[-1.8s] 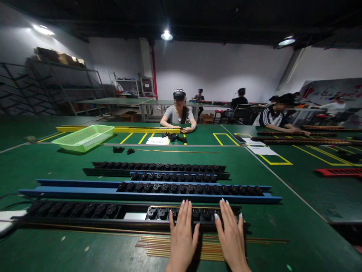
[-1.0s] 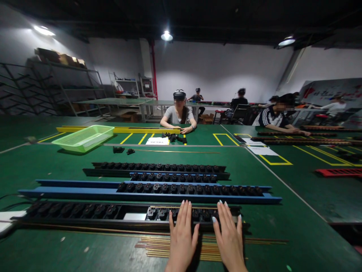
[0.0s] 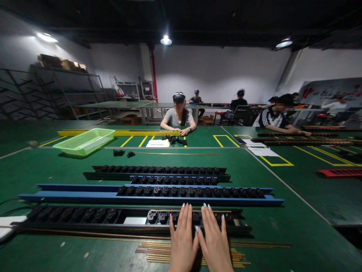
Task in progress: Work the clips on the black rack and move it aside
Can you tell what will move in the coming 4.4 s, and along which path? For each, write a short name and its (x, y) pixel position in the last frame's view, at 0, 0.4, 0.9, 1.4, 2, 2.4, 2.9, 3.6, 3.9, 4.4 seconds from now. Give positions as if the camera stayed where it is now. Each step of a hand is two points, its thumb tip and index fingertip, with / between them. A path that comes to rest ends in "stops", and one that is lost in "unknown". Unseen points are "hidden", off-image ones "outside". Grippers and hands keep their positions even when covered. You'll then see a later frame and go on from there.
left hand: (191, 228)/(193, 207) (190, 227)/(193, 208) (191, 227)/(193, 208) (192, 228)/(193, 209) (189, 229)/(195, 209) (190, 230)/(194, 209) (190, 225)/(190, 207) (191, 226)/(187, 208) (188, 223)/(183, 206) (177, 220)/(175, 204)

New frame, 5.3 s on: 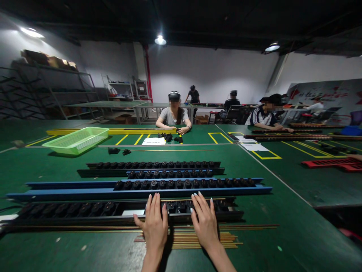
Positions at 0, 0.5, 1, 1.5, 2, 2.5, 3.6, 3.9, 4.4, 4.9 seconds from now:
thin brass rod: (187, 199) (186, 200) (187, 200) (187, 199) (193, 199) stops
left hand: (163, 206)/(160, 193) (154, 206)/(144, 196) (158, 207)/(147, 196) (164, 208)/(153, 195) (187, 214)/(186, 197) (190, 213)/(191, 198) stops
right hand: (194, 210)/(192, 195) (195, 210)/(191, 195) (196, 210)/(192, 196) (200, 210)/(197, 195) (201, 209)/(199, 195) (194, 212)/(193, 195) (211, 207)/(213, 192) (219, 205)/(220, 191) (221, 207)/(223, 192) (222, 209)/(221, 194)

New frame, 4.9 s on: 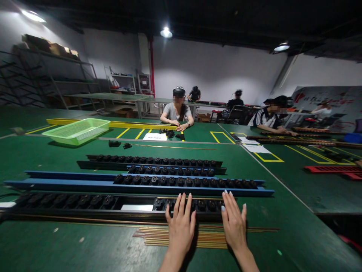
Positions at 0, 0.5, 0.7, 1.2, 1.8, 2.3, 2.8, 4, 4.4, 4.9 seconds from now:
left hand: (191, 212)/(193, 196) (191, 211)/(193, 195) (190, 211)/(193, 195) (184, 209)/(183, 192) (176, 206)/(174, 191) (173, 205)/(171, 190) (173, 205)/(171, 190) (174, 206)/(174, 192) (177, 206)/(177, 192) (182, 208)/(184, 193)
right hand: (223, 210)/(223, 194) (216, 210)/(217, 194) (216, 209)/(216, 194) (216, 209)/(216, 195) (219, 210)/(216, 194) (219, 210)/(216, 194) (214, 210)/(211, 195) stops

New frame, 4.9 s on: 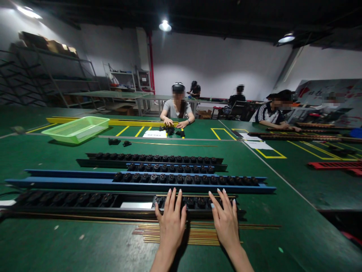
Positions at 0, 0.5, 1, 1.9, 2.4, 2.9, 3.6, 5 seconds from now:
left hand: (181, 206)/(182, 191) (181, 206)/(182, 192) (181, 206)/(182, 191) (181, 207)/(182, 191) (183, 206)/(182, 191) (199, 208)/(199, 192) (195, 210)/(197, 193) (197, 208)/(198, 192)
right hand: (214, 207)/(209, 194) (203, 209)/(203, 192) (211, 207)/(210, 192) (221, 205)/(219, 191) (220, 206)/(219, 191) (221, 205)/(218, 191) (193, 206)/(193, 191) (218, 205)/(216, 190)

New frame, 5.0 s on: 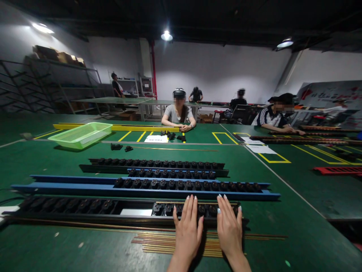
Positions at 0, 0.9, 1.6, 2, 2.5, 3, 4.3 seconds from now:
left hand: (198, 216)/(198, 199) (198, 216)/(198, 199) (198, 216)/(198, 199) (198, 216)/(198, 199) (197, 217)/(198, 199) (195, 217)/(198, 200) (185, 211)/(183, 195)
right hand: (220, 213)/(218, 197) (227, 211)/(228, 196) (219, 214)/(216, 198) (215, 214)/(213, 197) (206, 215)/(204, 198) (200, 215)/(202, 197) (200, 217)/(197, 200)

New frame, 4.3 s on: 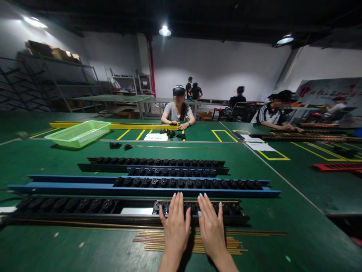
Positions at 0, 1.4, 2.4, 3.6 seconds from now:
left hand: (186, 209)/(184, 194) (172, 205)/(168, 190) (178, 207)/(175, 192) (194, 214)/(194, 197)

